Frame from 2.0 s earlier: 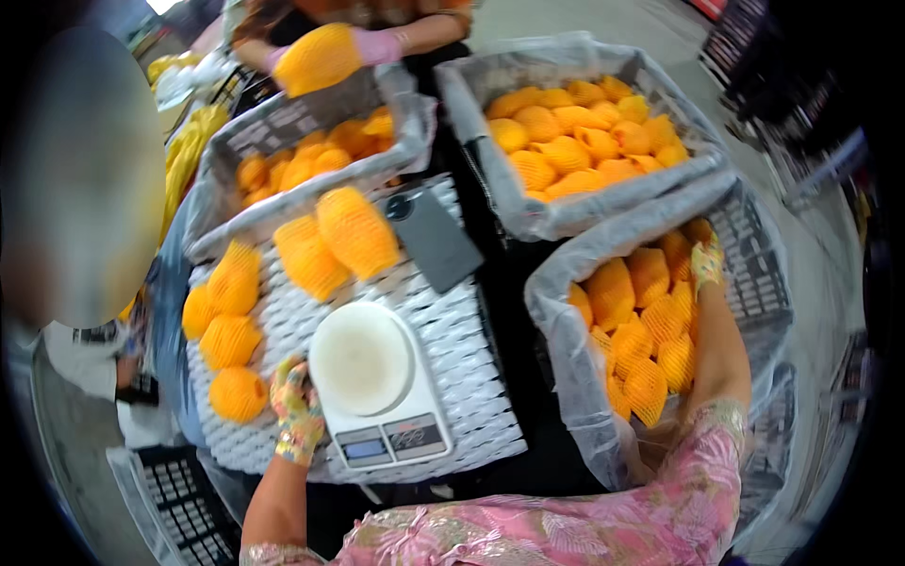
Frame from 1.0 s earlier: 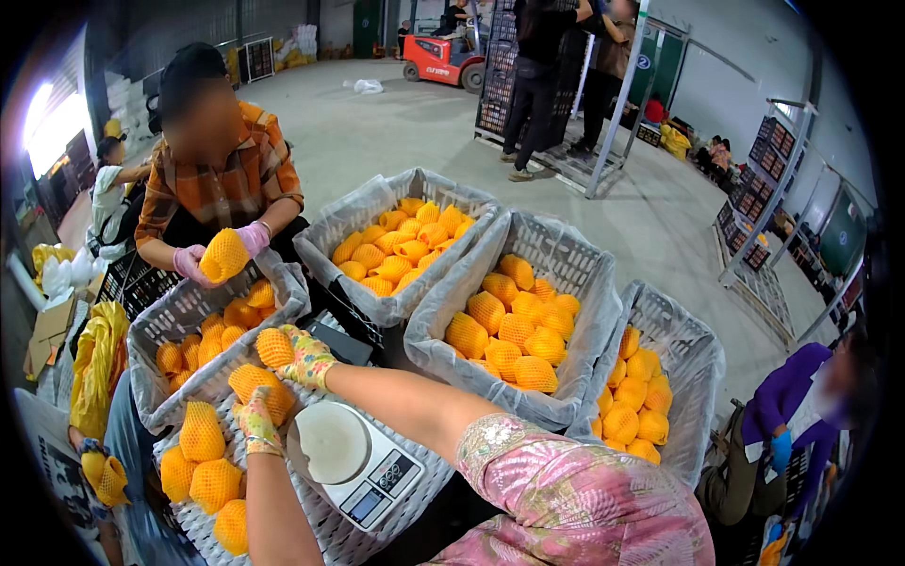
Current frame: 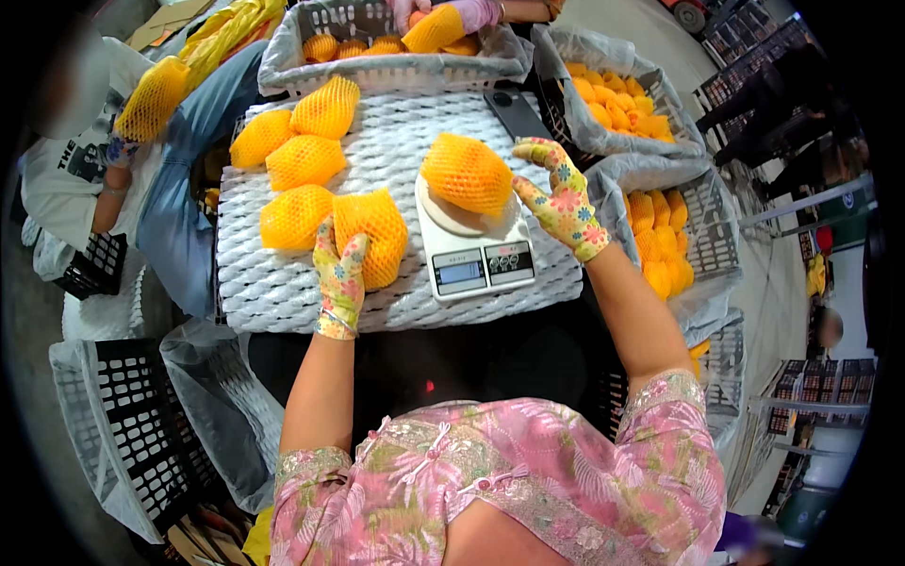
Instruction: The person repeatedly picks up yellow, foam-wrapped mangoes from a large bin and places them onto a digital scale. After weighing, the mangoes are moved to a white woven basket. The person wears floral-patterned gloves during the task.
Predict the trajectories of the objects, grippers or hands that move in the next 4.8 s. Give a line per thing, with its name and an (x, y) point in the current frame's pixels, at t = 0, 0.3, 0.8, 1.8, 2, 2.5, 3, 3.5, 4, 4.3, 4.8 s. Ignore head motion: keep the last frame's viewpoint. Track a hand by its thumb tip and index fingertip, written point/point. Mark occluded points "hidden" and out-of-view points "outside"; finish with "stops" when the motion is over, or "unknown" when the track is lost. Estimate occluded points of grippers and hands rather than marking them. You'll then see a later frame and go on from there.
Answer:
mango in yellow foam net: (467, 173) (467, 173) (442, 158) (694, 402) (679, 404) (673, 379) hidden hidden hidden hidden hidden
mango in yellow foam net: (371, 236) (368, 239) (359, 238) (467, 179) stops
mango in yellow foam net: (296, 216) (296, 216) (296, 216) (296, 216) (296, 216) (296, 216) (306, 218) (311, 215) (315, 215) (305, 221) (304, 222)
left hand: (358, 239)/(341, 210) (353, 238)/(342, 212) (339, 240)/(322, 213) (343, 139)/(344, 129) (324, 149)/(326, 138) (344, 196)/(333, 169) (320, 240)/(290, 200) (328, 236)/(296, 197) (331, 241)/(296, 201) (324, 245)/(291, 204) (323, 248)/(289, 206)
right hand: (517, 182)/(517, 155) (504, 190)/(502, 163) (440, 189)/(445, 145) (704, 399)/(703, 413) (685, 405)/(685, 411) (683, 395)/(691, 396) (728, 258)/(745, 250) (514, 197)/(482, 143) (502, 205)/(436, 154) (493, 212)/(430, 165) (507, 209)/(448, 143)

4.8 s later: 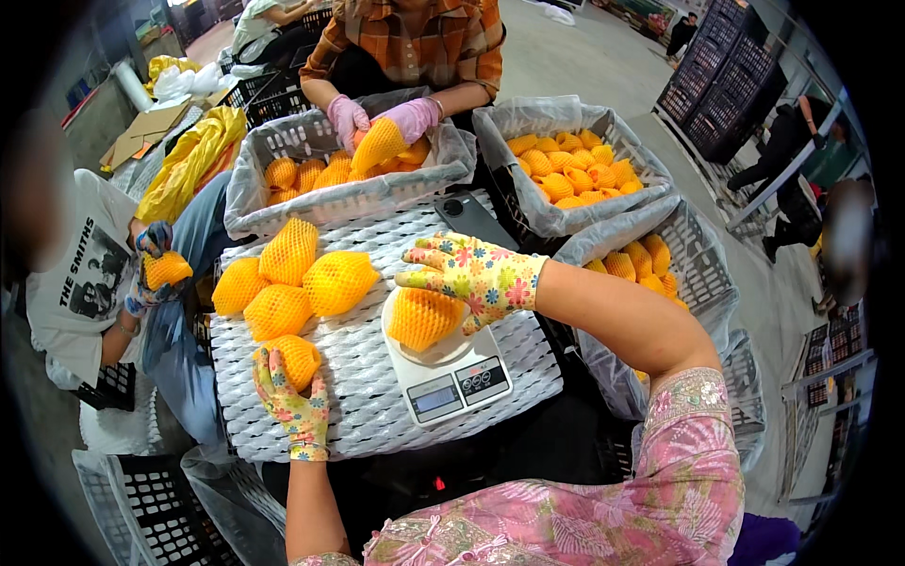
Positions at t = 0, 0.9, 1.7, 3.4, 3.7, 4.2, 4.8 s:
mango in yellow foam net: (424, 317) (424, 317) (536, 268) hidden hidden hidden hidden
mango in yellow foam net: (291, 361) (294, 357) (288, 359) (377, 320) (417, 307) (417, 307) (406, 315)
left hand: (313, 381)/(274, 350) (314, 375)/(276, 346) (309, 377)/(270, 347) (400, 345)/(364, 281) (401, 314)/(370, 279) (361, 342)/(357, 325) (358, 345)/(355, 325)
right hand: (473, 325)/(401, 278) (476, 315)/(392, 282) (539, 305)/(529, 244) (610, 265)/(614, 253) (636, 267)/(634, 248) (476, 302)/(466, 254) (434, 334)/(382, 294)

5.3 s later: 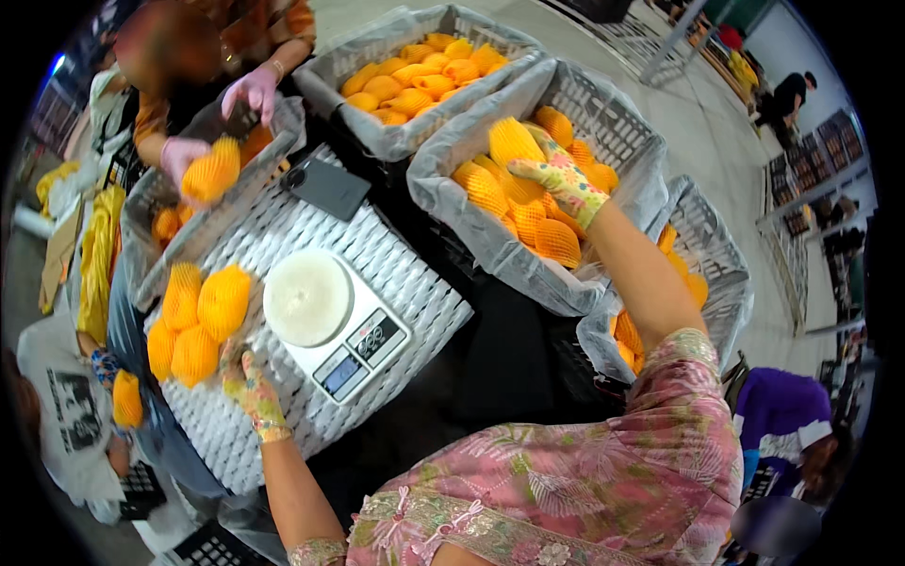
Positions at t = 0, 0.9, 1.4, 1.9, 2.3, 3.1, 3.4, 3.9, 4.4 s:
mango in yellow foam net: (515, 144) (522, 211) hidden hidden hidden hidden hidden hidden hidden
mango in yellow foam net: hidden (209, 384) (209, 384) (209, 384) (242, 378) (302, 288) stops
left hand: (252, 350)/(239, 333) (497, 213)/(478, 207) (497, 224)/(495, 201) (268, 365)/(225, 329) (261, 394)/(234, 330) (320, 303)/(274, 260) (269, 338)/(256, 323) (271, 340)/(265, 324) (270, 341)/(264, 323)
right hand: (509, 169)/(512, 134) (507, 240)/(502, 217) (490, 222)/(480, 190) (515, 164)/(513, 149) (470, 218)/(463, 178) (469, 222)/(459, 180) (467, 224)/(459, 180) (468, 220)/(462, 177) (378, 268)/(337, 209)

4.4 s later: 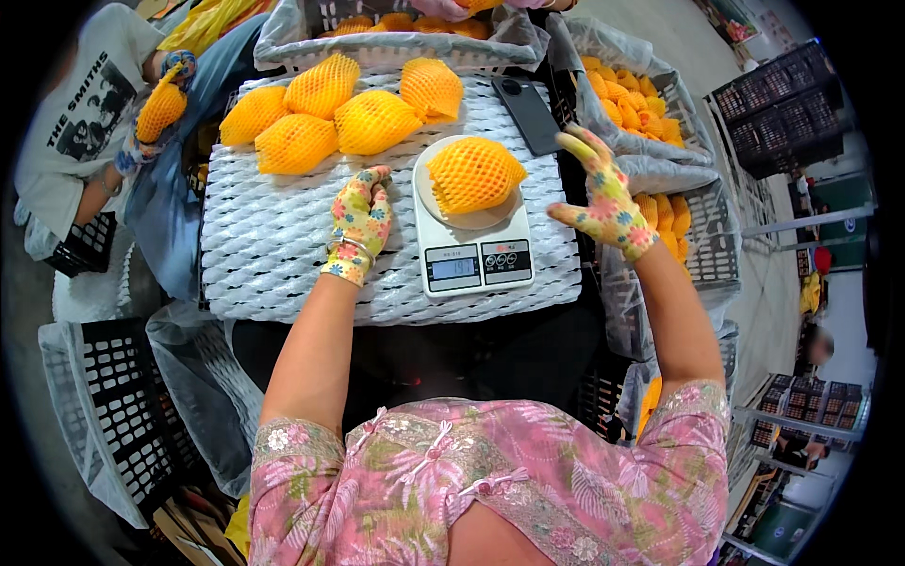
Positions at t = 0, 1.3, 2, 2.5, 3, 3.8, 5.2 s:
mango in yellow foam net: (475, 175) (669, 209) (633, 205) (625, 197) (633, 199) (632, 202) (633, 207)
mango in yellow foam net: (376, 122) (376, 122) (376, 122) (376, 122) (376, 122) (376, 122) (485, 164)
left hand: (377, 191)/(385, 171) (345, 199)/(355, 179) (369, 197)/(373, 176) (353, 199)/(360, 176) (354, 199)/(360, 178) (395, 181)/(386, 148) (479, 196)/(457, 123)
right hand: (554, 209)/(564, 142) (658, 205)/(674, 205) (627, 208)/(643, 194) (618, 206)/(639, 192) (598, 233)/(616, 195) (635, 210)/(645, 199) (614, 263)/(632, 241)

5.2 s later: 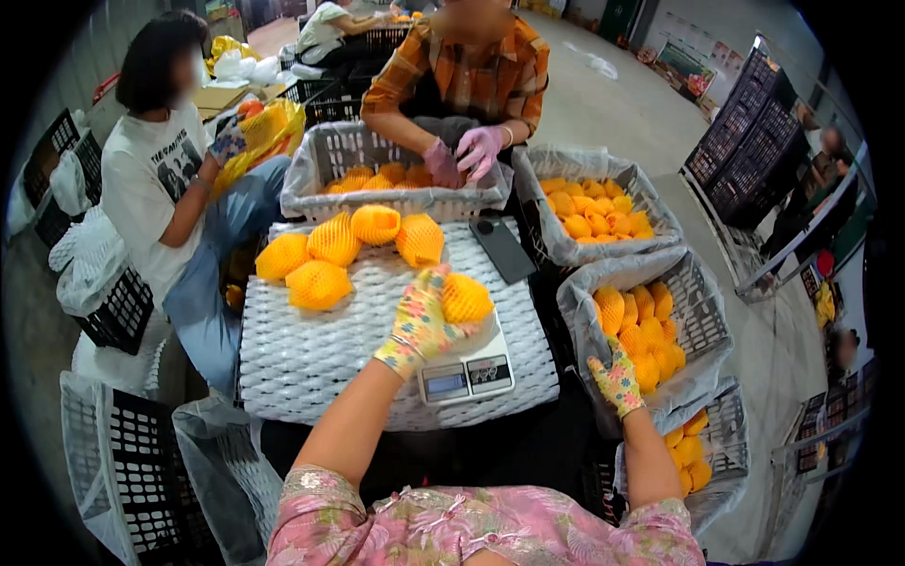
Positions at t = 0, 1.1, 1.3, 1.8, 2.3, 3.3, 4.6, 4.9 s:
mango in yellow foam net: (464, 299) (451, 301) (446, 307) (451, 288) (707, 447) (705, 444) hidden hidden
left hand: (463, 324)/(442, 267) (377, 321)/(379, 302) (373, 323)/(373, 303) (355, 312)/(355, 292) (343, 308)/(340, 290) (334, 311)/(331, 288) (381, 329)/(378, 307) (390, 327)/(388, 310)
right hand: (594, 361)/(608, 338) (491, 334)/(482, 278) (452, 333)/(431, 279) (455, 322)/(456, 277) (721, 444)/(711, 437) (709, 451)/(699, 458) (686, 311)/(694, 296) (452, 262)/(461, 228)

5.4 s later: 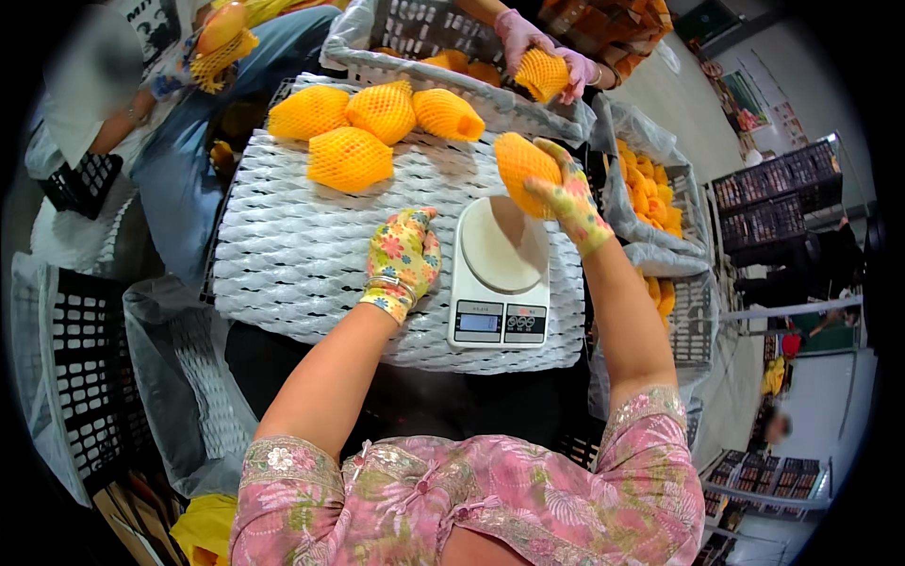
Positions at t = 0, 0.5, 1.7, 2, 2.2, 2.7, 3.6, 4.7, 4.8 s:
mango in yellow foam net: (526, 173) (519, 235) (505, 224) (539, 227) (625, 278) (619, 319) (603, 331) (611, 322) (608, 316)
left hand: (429, 236)/(432, 215) (427, 232)/(432, 212) (413, 232)/(419, 209) (395, 222)/(405, 199) (381, 224)/(392, 200) (374, 224)/(385, 198) (385, 211)/(389, 184) (619, 380)/(604, 356) (621, 379)/(607, 358)
right hand: (524, 184)/(534, 146) (556, 244)/(568, 211) (489, 253)/(504, 199) (528, 260)/(548, 202) (623, 294)/(630, 253) (618, 329)/(630, 305) (595, 348)/(614, 322) (606, 348)/(622, 313) (603, 343)/(624, 309)

